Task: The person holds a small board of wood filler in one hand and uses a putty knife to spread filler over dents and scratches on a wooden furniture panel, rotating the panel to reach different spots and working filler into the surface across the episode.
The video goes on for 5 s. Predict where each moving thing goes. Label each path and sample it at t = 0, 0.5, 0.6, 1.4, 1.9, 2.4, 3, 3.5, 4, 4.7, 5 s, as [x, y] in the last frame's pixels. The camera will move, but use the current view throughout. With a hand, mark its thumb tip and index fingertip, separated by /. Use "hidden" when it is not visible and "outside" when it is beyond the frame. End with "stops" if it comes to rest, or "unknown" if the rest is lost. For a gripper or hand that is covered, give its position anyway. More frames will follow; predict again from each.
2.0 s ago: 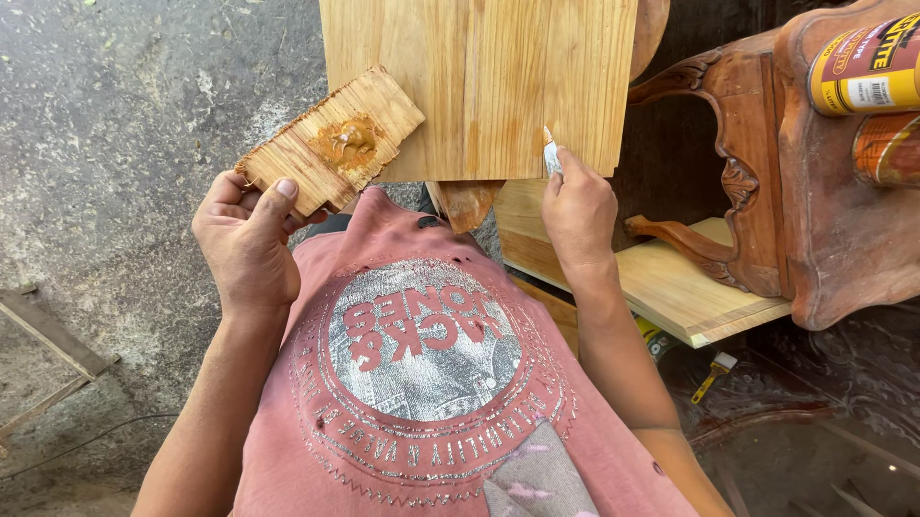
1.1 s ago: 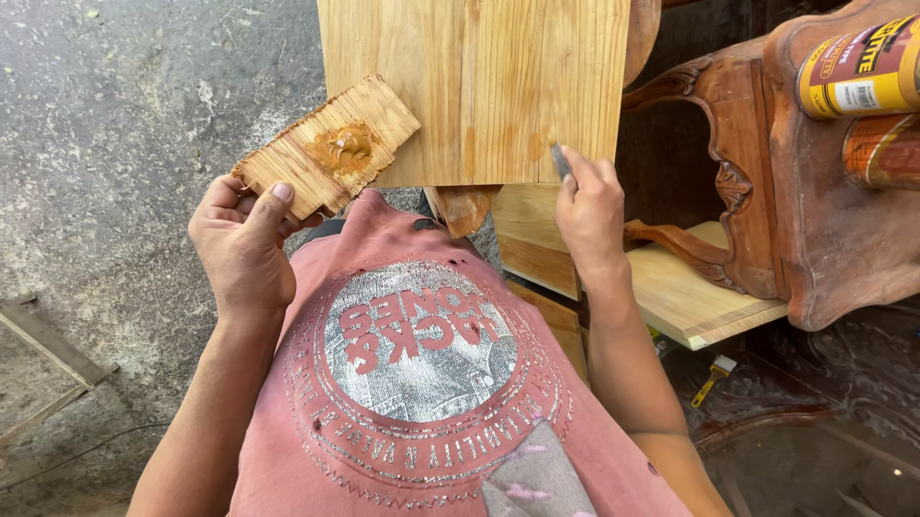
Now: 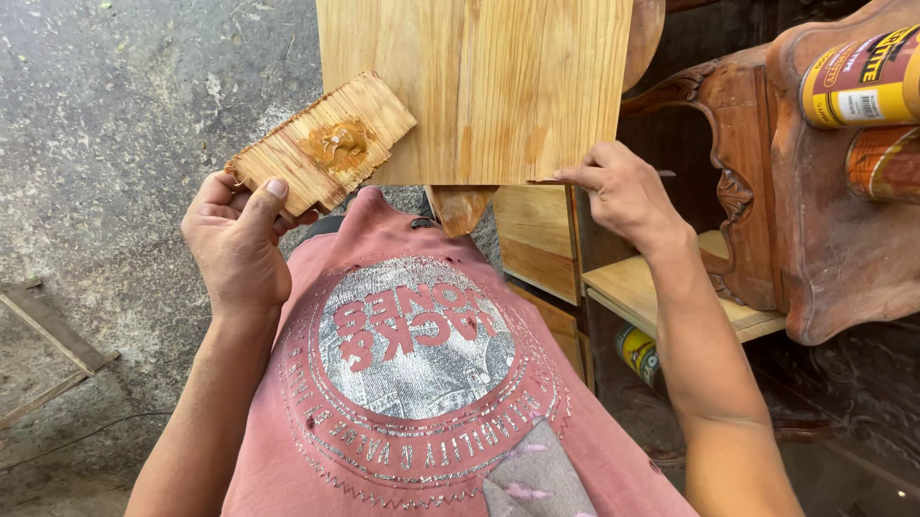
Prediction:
small wooden board with filler: [325, 145] [329, 149] [328, 150] [330, 147] [333, 146] [335, 144] [327, 101] [303, 105] [324, 171] [385, 87] [396, 89]
narrow metal putty knife: [549, 181] [557, 171] [556, 171] [575, 160] [543, 137] [613, 124] [515, 399] [555, 197] [572, 129] [567, 124] [561, 181]
left hand: [271, 181]/[264, 166] [277, 187]/[269, 171] [278, 188]/[269, 172] [276, 185]/[270, 168] [282, 180]/[276, 165] [284, 180]/[277, 166] [253, 121]/[255, 104] [229, 129]/[229, 113] [275, 229]/[264, 209] [339, 143]/[346, 142] [380, 176]/[356, 162]
right hand: [592, 178]/[565, 173] [572, 186]/[569, 165] [571, 186]/[570, 166] [573, 171]/[582, 152] [530, 149]/[551, 142] [591, 122]/[598, 139] [496, 420]/[514, 414] [563, 229]/[571, 197] [596, 133]/[582, 118] [578, 143]/[567, 125] [573, 194]/[565, 171]

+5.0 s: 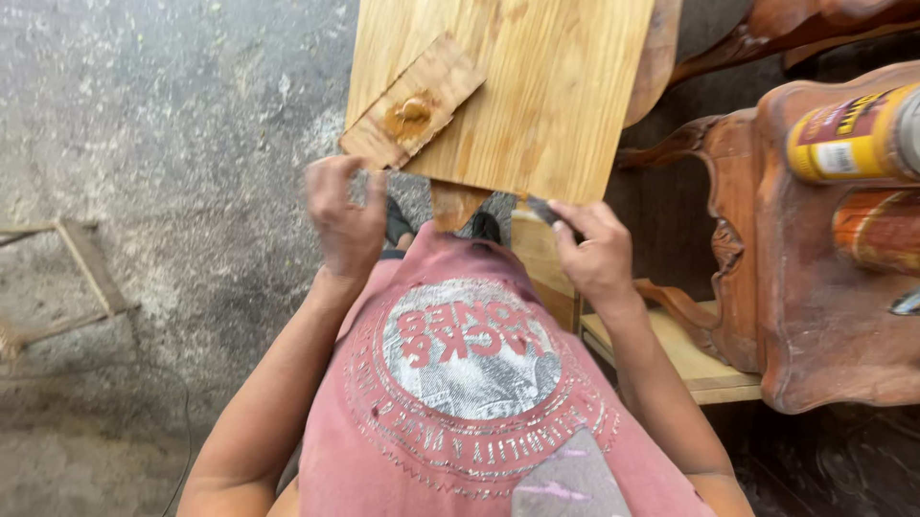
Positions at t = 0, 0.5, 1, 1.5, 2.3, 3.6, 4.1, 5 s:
small wooden board with filler: [413, 103] [413, 103] [421, 112] [409, 128] [357, 144] [368, 74] stops
narrow metal putty knife: [546, 213] [536, 200] [443, 140] [484, 177] [557, 176] [549, 206] [555, 177] [560, 181]
left hand: [383, 173]/[364, 157] [389, 171]/[361, 149] [399, 179]/[356, 137] [399, 194]/[353, 159] [367, 209]/[300, 156] [523, 189]/[517, 184] [199, 149]/[187, 149] [371, 198]/[339, 167]
right hand: [556, 227]/[551, 205] [550, 221]/[550, 203] [471, 162]/[458, 139] [508, 190]/[499, 176] [579, 198]/[570, 181] [575, 226]/[563, 206] [576, 198]/[568, 180] [579, 208]/[573, 186]

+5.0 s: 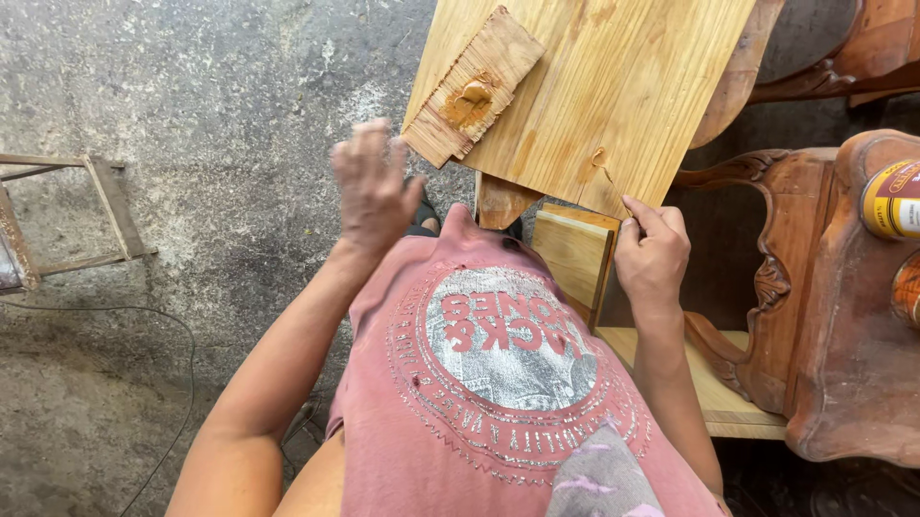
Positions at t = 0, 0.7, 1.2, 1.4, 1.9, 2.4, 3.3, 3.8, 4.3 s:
narrow metal putty knife: [615, 191] [615, 182] [610, 182] [611, 166] [605, 177] [602, 175] [642, 126] [634, 145] [636, 146]
left hand: [419, 182]/[394, 146] [404, 133]/[377, 102] [487, 121]/[435, 76] [492, 114]/[432, 69] [499, 118]/[427, 59] [496, 113]/[428, 56] [499, 113]/[438, 58] stops
right hand: [630, 221]/[628, 198] [629, 209]/[626, 187] [627, 209]/[622, 187] [623, 197]/[619, 175] [618, 206]/[615, 185] [632, 195]/[617, 175] [668, 134]/[653, 119] [663, 152]/[646, 142] [657, 147]/[645, 141]

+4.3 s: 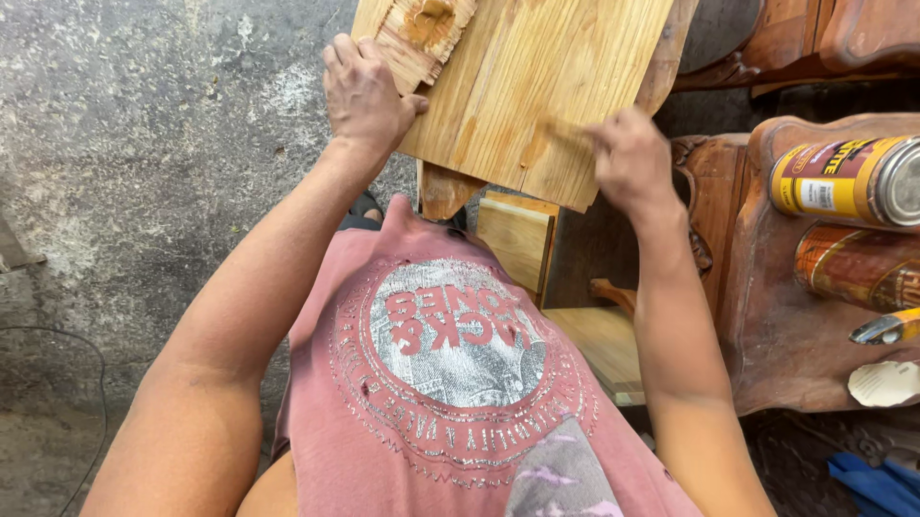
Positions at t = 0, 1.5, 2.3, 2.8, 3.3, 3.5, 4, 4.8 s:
narrow metal putty knife: [571, 132] [531, 185] [528, 204] [548, 199] [533, 177] [531, 189] [560, 195] [529, 191]
left hand: [432, 97]/[371, 43] [438, 101]/[366, 37] [443, 105]/[367, 34] [442, 105]/[366, 34] [444, 101]/[368, 30] stops
right hand: [591, 132]/[579, 127] [529, 215]/[536, 191] [531, 221]/[537, 197] [556, 215]/[554, 197] [555, 186]/[535, 169] [554, 202]/[536, 183] [572, 212]/[570, 197] [548, 201]/[543, 185]

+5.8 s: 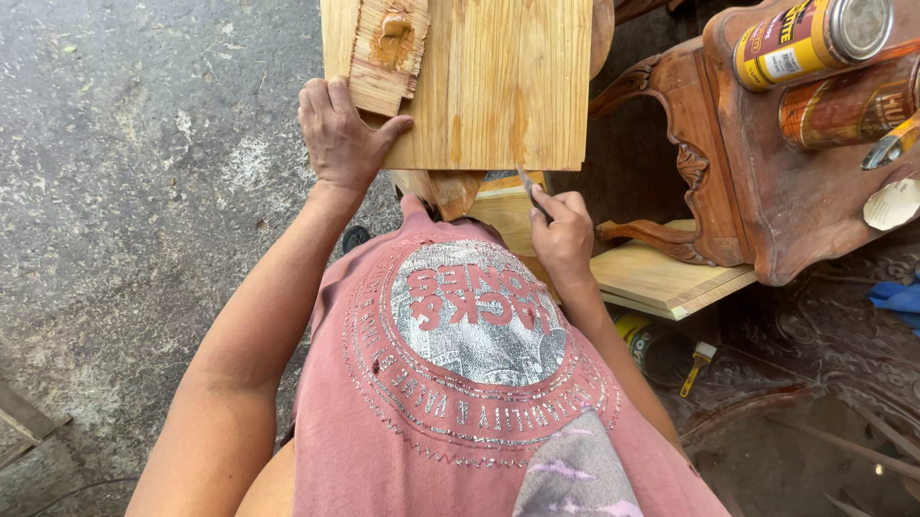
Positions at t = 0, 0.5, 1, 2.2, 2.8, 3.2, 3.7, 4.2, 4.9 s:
small wooden board with filler: [390, 46] [390, 46] [390, 46] [390, 46] [390, 46] [390, 46] [394, 33] [246, 129] [185, 169]
narrow metal putty knife: [529, 187] [537, 177] [529, 178] [530, 161] [544, 146] [539, 174] [543, 180] [530, 207] [542, 10]
left hand: [430, 110]/[347, 68] [425, 111]/[346, 69] [429, 110]/[348, 68] [431, 109]/[346, 69] [428, 105]/[347, 66] [429, 108]/[345, 68] [403, 109]/[342, 70] [227, 201]/[219, 182] [170, 248]/[195, 248]
right hand: [533, 209]/[535, 187] [551, 194]/[547, 180] [548, 199]/[537, 181] [551, 171]/[538, 159] [562, 155]/[549, 143] [564, 183]/[553, 172] [555, 194]/[550, 179] [539, 224]/[539, 203] [559, 10]/outside

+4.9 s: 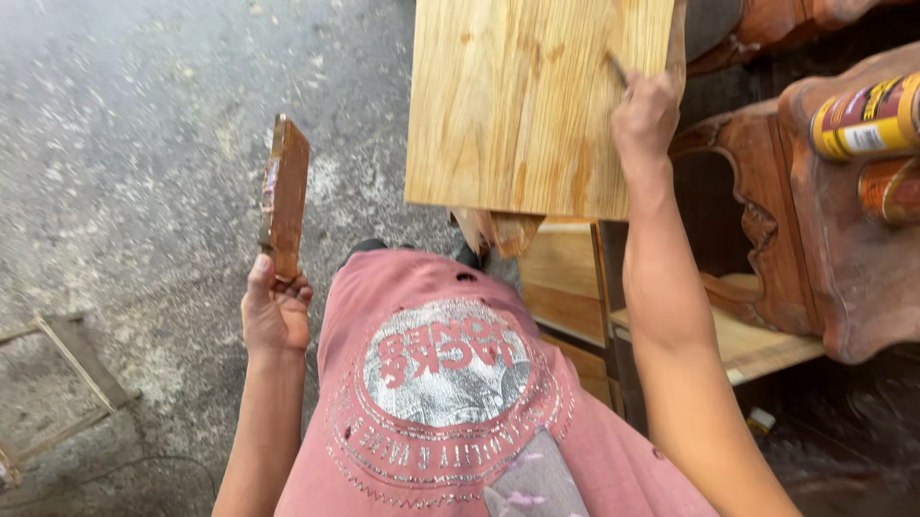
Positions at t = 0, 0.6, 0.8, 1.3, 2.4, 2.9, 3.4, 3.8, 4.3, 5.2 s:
small wooden board with filler: [285, 195] outside outside outside stops
narrow metal putty knife: [618, 70] [565, 240] [527, 258] [520, 349] [688, 175] [684, 164] [685, 171] [672, 163] [698, 174] [694, 175]
large light wooden panel: [535, 95] [535, 95] [535, 95] [535, 95] [585, 45] [582, 34] [585, 34] [588, 34] stops
left hand: [260, 261]/[278, 262] [297, 42]/[297, 41] outside [438, 169]/[449, 105] [426, 15]/outside [438, 14]/outside [437, 13]/outside [441, 9]/outside [447, 12]/outside [448, 15]/outside
right hand: [636, 72]/[628, 62] [564, 253]/[568, 243] [520, 283]/[525, 273] [503, 365]/[511, 358] [664, 241]/[700, 209] [665, 225]/[697, 189] [665, 232]/[699, 204] [651, 222]/[677, 188] [683, 235]/[713, 204] [663, 234]/[689, 203]

